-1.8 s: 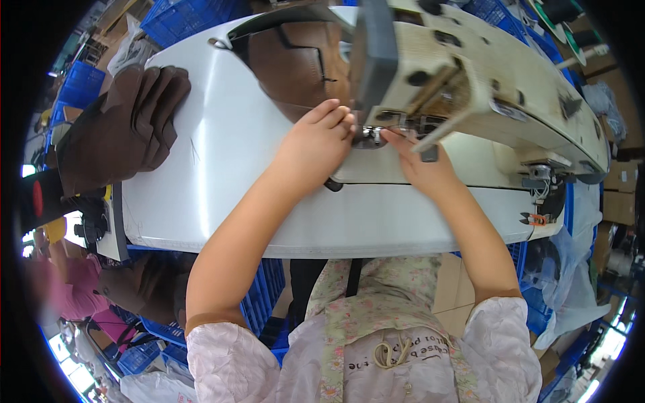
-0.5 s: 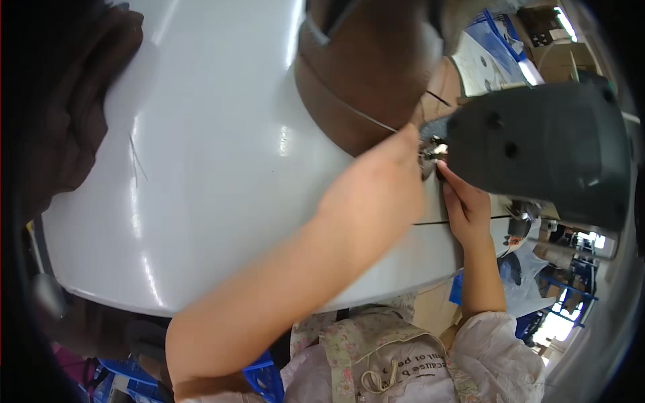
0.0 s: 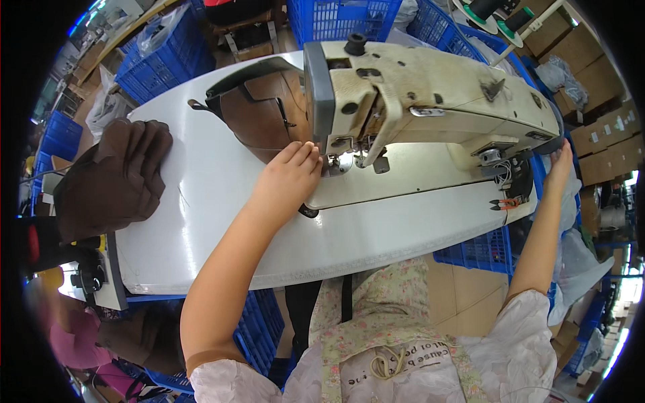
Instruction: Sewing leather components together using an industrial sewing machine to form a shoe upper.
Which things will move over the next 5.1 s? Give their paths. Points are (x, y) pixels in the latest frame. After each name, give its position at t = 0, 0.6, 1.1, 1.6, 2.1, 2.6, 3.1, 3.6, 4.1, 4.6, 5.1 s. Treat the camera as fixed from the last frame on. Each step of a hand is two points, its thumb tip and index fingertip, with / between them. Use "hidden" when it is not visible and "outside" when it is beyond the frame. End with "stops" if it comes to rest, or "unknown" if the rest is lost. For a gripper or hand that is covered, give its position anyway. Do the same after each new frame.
brown leather shoe upper with black trim: (264, 113) (249, 108) (226, 115) (221, 122) (238, 161) (244, 158) (246, 153) (248, 152) (208, 169) (196, 188) (197, 188)
orange-handled thread snips: (506, 204) (506, 204) (506, 204) (486, 208) (351, 231) (334, 204) (329, 208) (336, 188) (386, 236) (291, 184) (285, 178)
gray sewing machine handwheel: (552, 141) (547, 128) (554, 134) stops
left hand: (305, 174)/(318, 156) (297, 174)/(315, 156) (285, 170)/(311, 151) (282, 167)/(303, 150) (309, 181)/(305, 161) (316, 185)/(314, 164) (319, 186)/(316, 164) (320, 187)/(316, 166) (260, 189)/(262, 163) (247, 204)/(253, 174) (248, 204)/(252, 175)
right hand: (567, 144)/(563, 139) (559, 123)/(549, 120) (543, 174)/(542, 169) (486, 215)/(488, 212) (318, 244)/(331, 175) (293, 202)/(334, 128) (288, 191)/(346, 118) (301, 180)/(359, 116) (357, 255)/(368, 212) (303, 198)/(299, 175) (293, 192)/(290, 171)

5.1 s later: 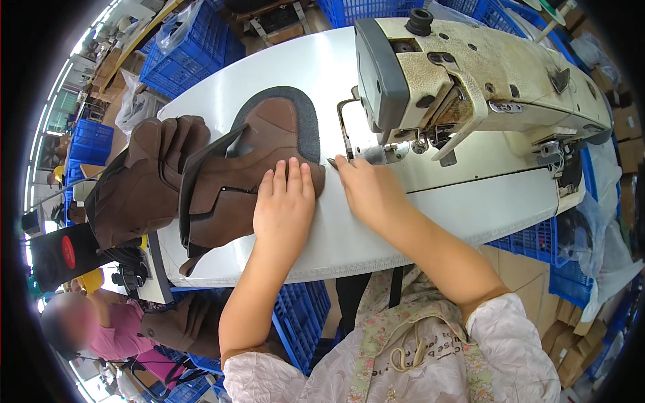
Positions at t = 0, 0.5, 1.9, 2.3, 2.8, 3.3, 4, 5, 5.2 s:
brown leather shoe upper with black trim: (242, 181) (201, 198) (215, 235) (223, 240) (223, 245) (181, 307) (182, 328) (163, 400) outside
orange-handled thread snips: (337, 165) (393, 215) (355, 267) (353, 265) (356, 296) (377, 293) (305, 348) (347, 292) (339, 285)
left hand: (298, 194)/(301, 164) (161, 279)/(140, 241) (182, 342)/(137, 290) (199, 358)/(143, 304) (198, 362)/(143, 310) (192, 399)/(134, 355) outside/(162, 393) outside outside
right hand: (346, 180)/(341, 158) (381, 238)/(378, 192) (365, 272)/(352, 245) (372, 271)/(353, 247) (376, 291)/(356, 274) (383, 289)/(364, 267) (322, 350)/(293, 331) (344, 296)/(331, 258) (342, 288)/(329, 256)

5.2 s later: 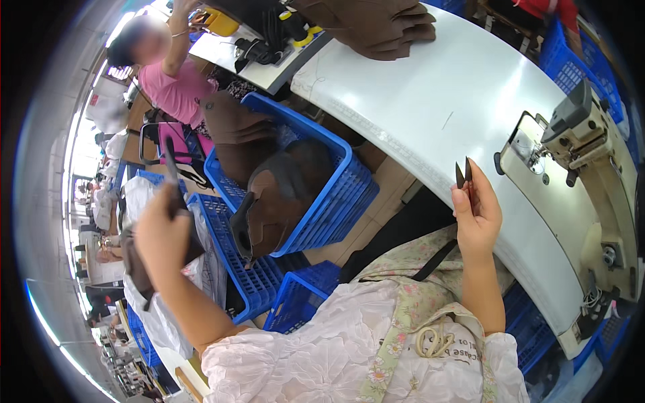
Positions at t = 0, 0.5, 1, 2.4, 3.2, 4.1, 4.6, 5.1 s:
brown leather shoe upper with black trim: (156, 242) (247, 220) (276, 194) hidden hidden hidden hidden (316, 187)
orange-handled thread snips: (465, 179) (451, 191) (446, 194) (489, 183) (572, 328) stops
brown leather shoe upper with round badge: hidden hidden hidden outside (461, 94) (456, 97) (449, 82) (471, 160)
black U-shaped trim strip: hidden hidden hidden hidden (595, 327) (592, 328) (582, 374) (537, 251)
left hand: (180, 215)/(170, 191) (275, 220)/(266, 197) (297, 217)/(293, 199) outside (434, 94)/(440, 89) (429, 102)/(435, 97) (406, 93)/(424, 84) (422, 215)/(440, 200)
right hand: (452, 191)/(465, 164) (444, 203)/(454, 177) (434, 208)/(443, 180) (474, 197)/(489, 173) (561, 330)/(571, 320) (606, 315)/(604, 318) (587, 379)/(589, 374) (525, 268)/(532, 230)

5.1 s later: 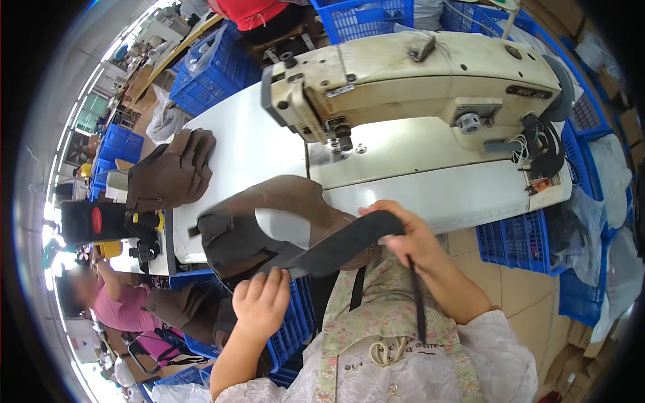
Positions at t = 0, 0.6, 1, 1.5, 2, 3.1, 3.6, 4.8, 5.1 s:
brown leather shoe upper with round badge: (277, 224) (267, 230) (287, 230) (293, 223) (307, 215) (308, 205) (308, 209) (305, 206) (305, 195)
black U-shaped trim strip: (383, 222) (356, 256) (363, 242) (404, 222) (439, 189) (405, 196) (401, 199) (401, 204) (402, 195)
left hand: (282, 289)/(281, 271) (289, 288)/(288, 270) (287, 274)/(291, 231) (292, 247)/(315, 200) (316, 220)/(326, 189) (327, 213)/(335, 185) (328, 212)/(343, 181) (327, 217)/(340, 181) (329, 204)/(341, 170)
right hand: (390, 242)/(375, 205) (333, 253)/(347, 242) (346, 237)/(358, 232) (391, 230)/(390, 225) (435, 180)/(430, 165) (404, 194)/(402, 175) (404, 205)/(403, 185) (351, 205)/(351, 186) (352, 191)/(352, 175)

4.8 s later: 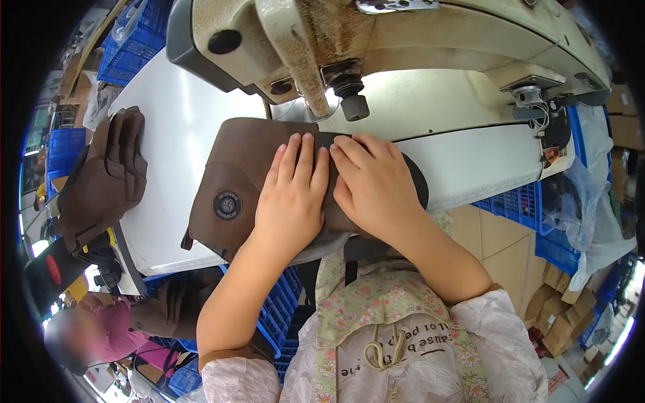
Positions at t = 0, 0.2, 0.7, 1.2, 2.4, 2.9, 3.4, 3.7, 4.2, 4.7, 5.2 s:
brown leather shoe upper with round badge: (277, 189) (274, 174) (271, 165) (269, 161) (261, 166) (257, 168) (258, 166) (260, 168) (252, 154) (238, 138) (244, 125)
black U-shaped trim strip: (416, 181) (417, 169) (415, 159) (414, 155) (412, 152) (413, 154) (412, 153) (374, 213) (360, 212) (349, 205) (375, 176)
left hand: (308, 196)/(322, 147) (308, 178)/(322, 130) (303, 165)/(318, 121) (305, 158)/(316, 119) (307, 161)/(318, 124) (303, 167)/(313, 131) (304, 161)/(317, 124) (304, 167)/(316, 131) (296, 156)/(311, 120) (286, 148)/(308, 119) (323, 179)/(329, 132)
right hand: (342, 180)/(339, 154) (341, 160)/(339, 137) (338, 151)/(337, 136) (337, 146)/(339, 135) (338, 147)/(336, 126) (334, 149)/(337, 135) (333, 148)/(339, 138) (343, 145)/(345, 133) (338, 140)/(347, 133) (338, 148)/(341, 127) (355, 140)/(349, 119)

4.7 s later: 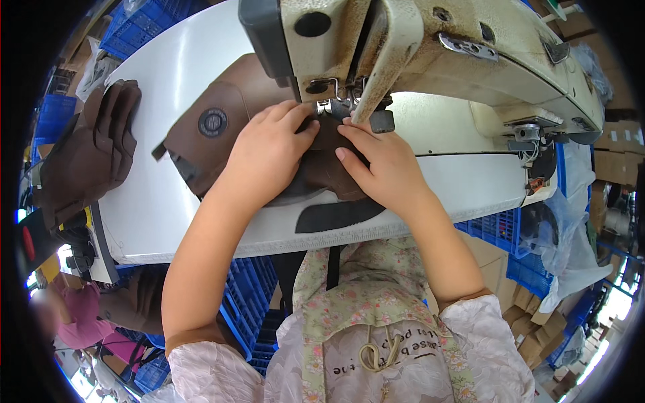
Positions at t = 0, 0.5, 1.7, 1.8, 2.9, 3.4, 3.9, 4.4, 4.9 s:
brown leather shoe upper with round badge: (242, 131) (251, 118) (258, 93) (259, 91) hidden (260, 96) (254, 88) (244, 79) (238, 74)
black U-shaped trim strip: (345, 214) (374, 188) (343, 179) (341, 180) (332, 175) (332, 176) (327, 167) (322, 158) (314, 146)
left hand: (288, 148)/(315, 123) (322, 185)/(335, 139) (302, 170)/(322, 142) (300, 170)/(319, 143) unknown
right hand: (342, 156)/(346, 136) (359, 151)/(356, 129) (359, 165)/(350, 145) (358, 165)/(349, 146) (356, 192)/(342, 179) (354, 193)/(340, 179) (348, 186)/(334, 174) (346, 171)/(334, 159) (343, 161)/(332, 144)

